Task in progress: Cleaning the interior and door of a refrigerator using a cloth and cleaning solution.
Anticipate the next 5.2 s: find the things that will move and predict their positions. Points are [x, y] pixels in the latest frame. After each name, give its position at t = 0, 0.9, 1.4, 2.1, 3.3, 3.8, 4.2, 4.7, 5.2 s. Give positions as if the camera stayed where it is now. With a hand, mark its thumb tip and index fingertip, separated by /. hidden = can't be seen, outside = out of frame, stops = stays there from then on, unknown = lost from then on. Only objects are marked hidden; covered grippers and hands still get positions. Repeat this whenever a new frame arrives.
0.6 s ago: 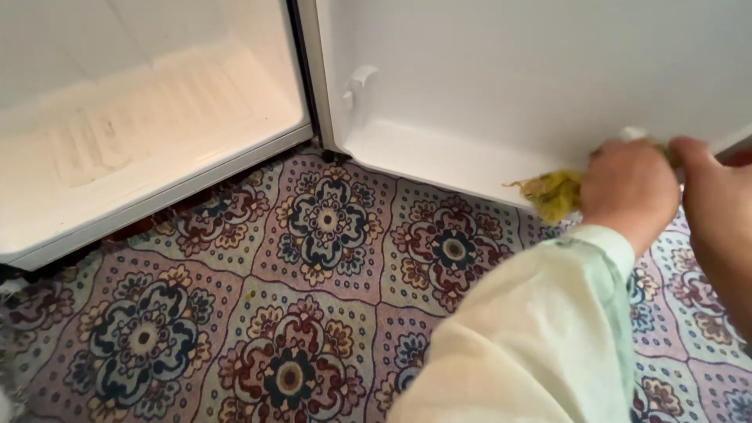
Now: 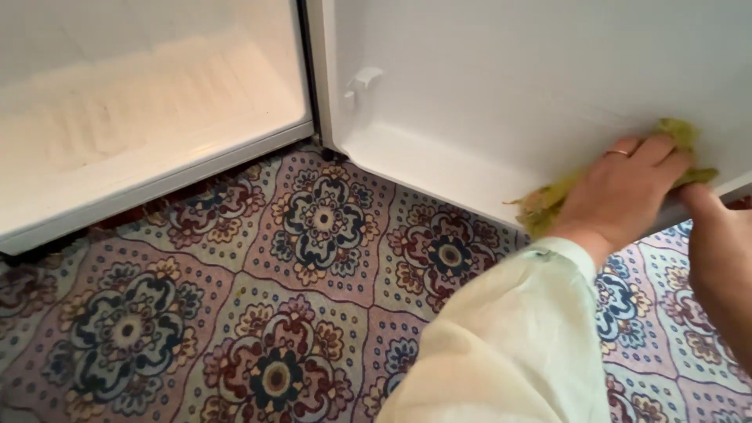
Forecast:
yellow-green cleaning cloth: [599, 182] [598, 180] [581, 191] [570, 199] [576, 202] [570, 205] [586, 223] [530, 194] [535, 186]
left hand: [671, 185]/[685, 164] [674, 179]/[690, 152] [663, 156]/[632, 169] [630, 195]/[609, 186] [626, 216]/[625, 197] [619, 222]/[616, 199] [579, 211]/[591, 209] [531, 172]/[524, 168] [407, 159]/[370, 180]
right hand: [692, 197]/[687, 193] [688, 201]/[674, 199] [682, 199]/[671, 204] [687, 209]/[676, 194] [686, 201]/[684, 181] [696, 189]/outside [659, 205]/[737, 187] [523, 264]/[534, 206] [523, 226]/[536, 192]

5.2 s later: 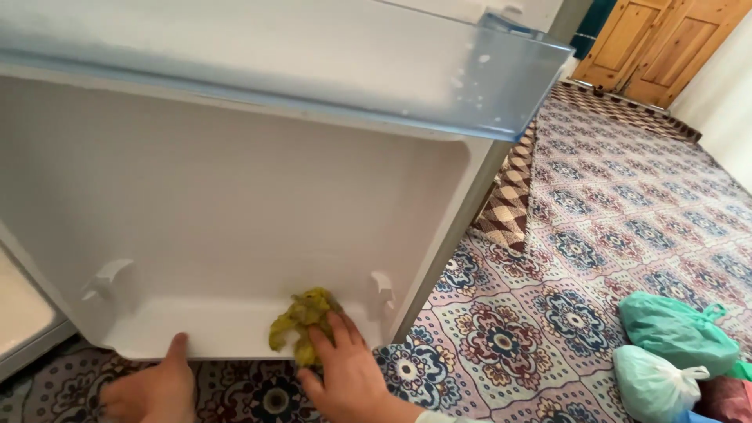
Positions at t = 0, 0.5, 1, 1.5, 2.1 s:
yellow-green cleaning cloth: [305, 323] [337, 311] [316, 319] [201, 332] [271, 323]
left hand: [181, 335]/[139, 379] [214, 331]/[211, 348] [201, 338]/[203, 351] [164, 357]/[175, 364] [167, 345]/[180, 352]
right hand: [307, 369]/[310, 328] [360, 355]/[345, 337] [302, 384]/[305, 331] [219, 385]/[196, 337] [256, 379]/[253, 332]

